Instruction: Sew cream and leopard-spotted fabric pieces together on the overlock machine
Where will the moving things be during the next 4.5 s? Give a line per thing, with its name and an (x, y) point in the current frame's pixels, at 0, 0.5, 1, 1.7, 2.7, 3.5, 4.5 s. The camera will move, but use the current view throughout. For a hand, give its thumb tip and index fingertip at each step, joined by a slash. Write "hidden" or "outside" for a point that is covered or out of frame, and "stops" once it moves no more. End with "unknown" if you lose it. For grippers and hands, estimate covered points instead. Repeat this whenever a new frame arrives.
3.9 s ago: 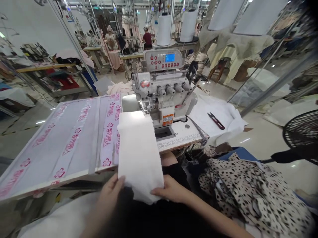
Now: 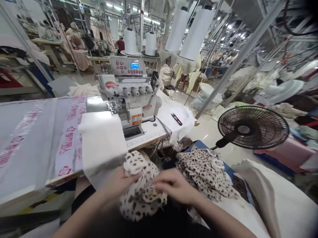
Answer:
leopard-spotted fabric piece with ears: (141, 186) (137, 197) (139, 188) (149, 183) (156, 176) (147, 177) (144, 180)
left hand: (141, 174)/(144, 167) (124, 194)/(126, 192) (113, 185)/(112, 186) (125, 184)/(121, 174) (119, 185)/(116, 192) (114, 190)/(109, 195) (120, 199)/(121, 199)
right hand: (155, 189)/(145, 181) (149, 184)/(150, 179) (160, 176)/(155, 173) (172, 175)/(170, 180) (186, 165)/(187, 163) (182, 168)/(182, 166) (170, 187)/(169, 182)

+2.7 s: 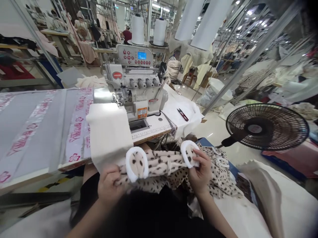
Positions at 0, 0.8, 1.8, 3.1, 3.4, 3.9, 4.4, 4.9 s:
leopard-spotted fabric piece with ears: (160, 169) (151, 169) (148, 172) (153, 161) (151, 158) (153, 159) (154, 161) (153, 161)
left hand: (124, 174)/(121, 180) (119, 178)/(115, 183) (124, 187)/(125, 187) (136, 154)/(139, 145) (132, 151)/(133, 142) (130, 151)/(135, 143) (124, 151)/(138, 146) (126, 152)/(137, 146)
right hand: (191, 161)/(193, 159) (187, 163)/(187, 161) (172, 181)/(172, 176) (173, 154)/(170, 150) (175, 155)/(171, 152) (177, 158)/(172, 155) stops

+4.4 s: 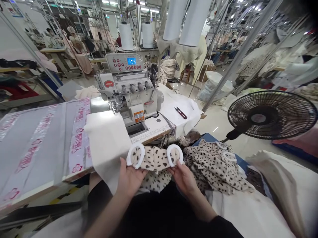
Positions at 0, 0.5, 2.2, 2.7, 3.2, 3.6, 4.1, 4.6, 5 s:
cream fabric piece: (108, 144) (108, 144) (108, 144) (108, 144) (108, 144) (108, 144) (108, 144) (108, 144) (121, 164)
leopard-spotted fabric piece with ears: (155, 164) (154, 164) (147, 173) (145, 173) (160, 177) (174, 165) (136, 168) (82, 182) (89, 168)
left hand: (124, 157)/(137, 150) (126, 157)/(137, 151) (127, 162)/(140, 157) (131, 161)/(146, 154) (150, 166)/(153, 157) (126, 194)/(135, 180) (66, 177)/(67, 165) (87, 120)/(91, 117) (101, 115)/(102, 116)

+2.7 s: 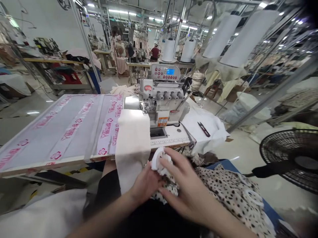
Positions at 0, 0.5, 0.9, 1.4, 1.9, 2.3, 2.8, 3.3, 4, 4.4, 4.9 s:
cream fabric piece: (133, 143) (133, 143) (133, 143) (133, 143) (133, 143) (141, 159) (150, 168) (144, 161) (128, 116) stops
leopard-spotted fabric piece with ears: (163, 175) (181, 185) (205, 177) (160, 169) (109, 164) (117, 153) (132, 148) (133, 142) (139, 145) (138, 150) (140, 146)
left hand: (152, 159)/(166, 158) (171, 170)/(175, 163) (145, 189)/(153, 179) (98, 155)/(101, 145) (126, 113)/(129, 111) (138, 112)/(137, 112) (143, 112)/(143, 116) (144, 115)/(140, 119) (145, 121)/(147, 117) (146, 124)/(148, 114) (148, 120)/(149, 112)
right hand: (163, 179)/(156, 162) (183, 165)/(180, 163) (245, 123)/(228, 125) (206, 146)/(195, 142) (143, 197)/(140, 187) (135, 143)/(136, 135) (145, 144)/(149, 147) unknown

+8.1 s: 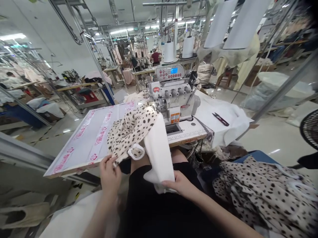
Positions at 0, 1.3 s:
cream fabric piece: (160, 153) (167, 154)
leopard-spotted fabric piece with ears: (130, 132) (144, 149)
left hand: (117, 164)/(118, 157) (160, 206)/(163, 202)
right hand: (162, 183)/(161, 180) (169, 219)/(172, 224)

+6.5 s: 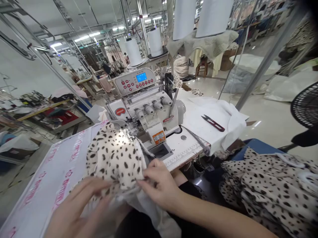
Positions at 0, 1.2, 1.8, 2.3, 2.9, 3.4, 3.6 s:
cream fabric piece: (152, 208) (144, 181) (150, 192) (148, 193) (143, 185) (145, 183) (146, 186)
leopard-spotted fabric piece with ears: (114, 159) (117, 142) (115, 147) (107, 155) (101, 154) (103, 151) (104, 151)
left hand: (120, 187)/(116, 178) (117, 152)/(121, 149) (136, 158)/(134, 152) (137, 159)/(139, 151) (132, 148)/(135, 143) (129, 151)/(131, 146) (131, 152)/(134, 150)
right hand: (140, 182)/(143, 187) (140, 171)/(148, 174) (140, 178)/(144, 181) (143, 181)/(144, 184) (140, 167)/(145, 169) (141, 166)/(147, 169) (140, 166)/(148, 169)

